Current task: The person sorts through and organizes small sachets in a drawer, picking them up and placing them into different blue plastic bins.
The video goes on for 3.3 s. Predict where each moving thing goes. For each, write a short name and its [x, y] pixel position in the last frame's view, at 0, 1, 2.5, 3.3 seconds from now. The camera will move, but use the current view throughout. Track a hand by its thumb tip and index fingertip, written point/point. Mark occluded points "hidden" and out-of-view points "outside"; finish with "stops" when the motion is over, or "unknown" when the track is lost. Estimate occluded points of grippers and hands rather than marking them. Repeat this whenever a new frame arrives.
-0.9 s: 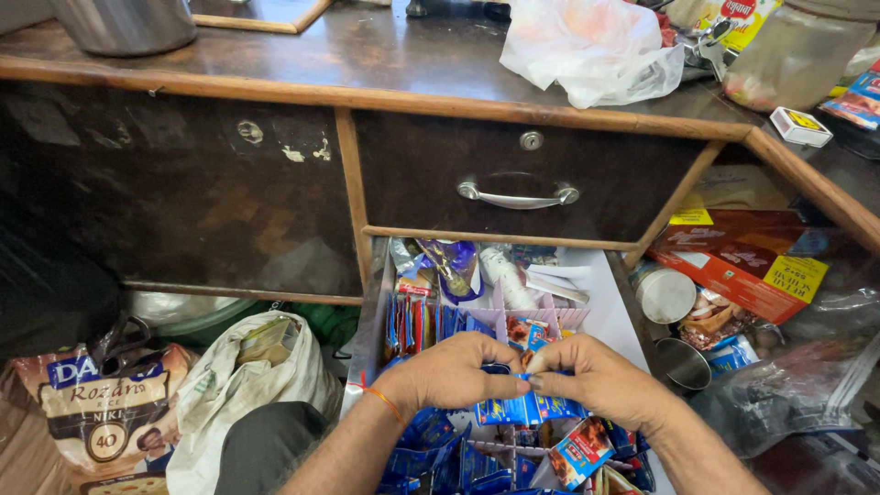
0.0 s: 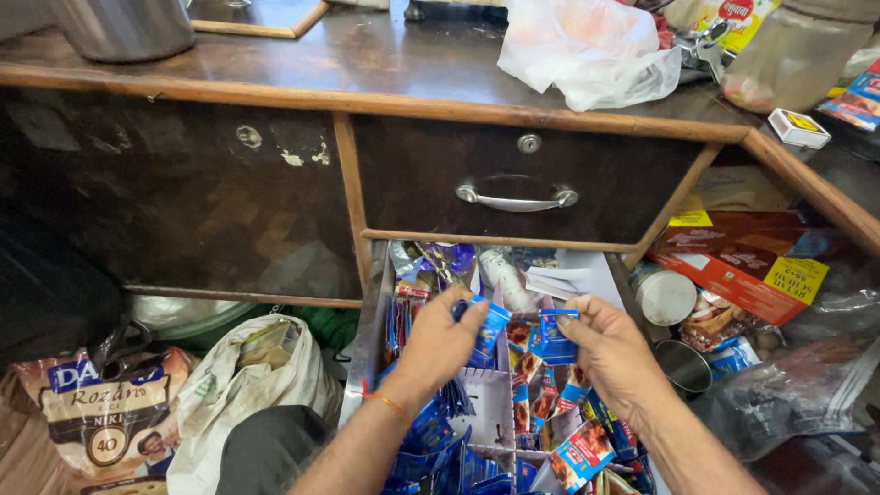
blue sachet: [485, 333] [507, 347] [470, 288] hidden
blue sachet: [557, 337] [512, 355] [470, 288] hidden
left hand: [483, 306]/[478, 314] [541, 347]/[541, 346] [497, 310]/[492, 291] [507, 285]/[504, 289]
right hand: [565, 318]/[560, 314] [525, 343]/[521, 333] [508, 471]/[505, 458] [518, 304]/[514, 295]

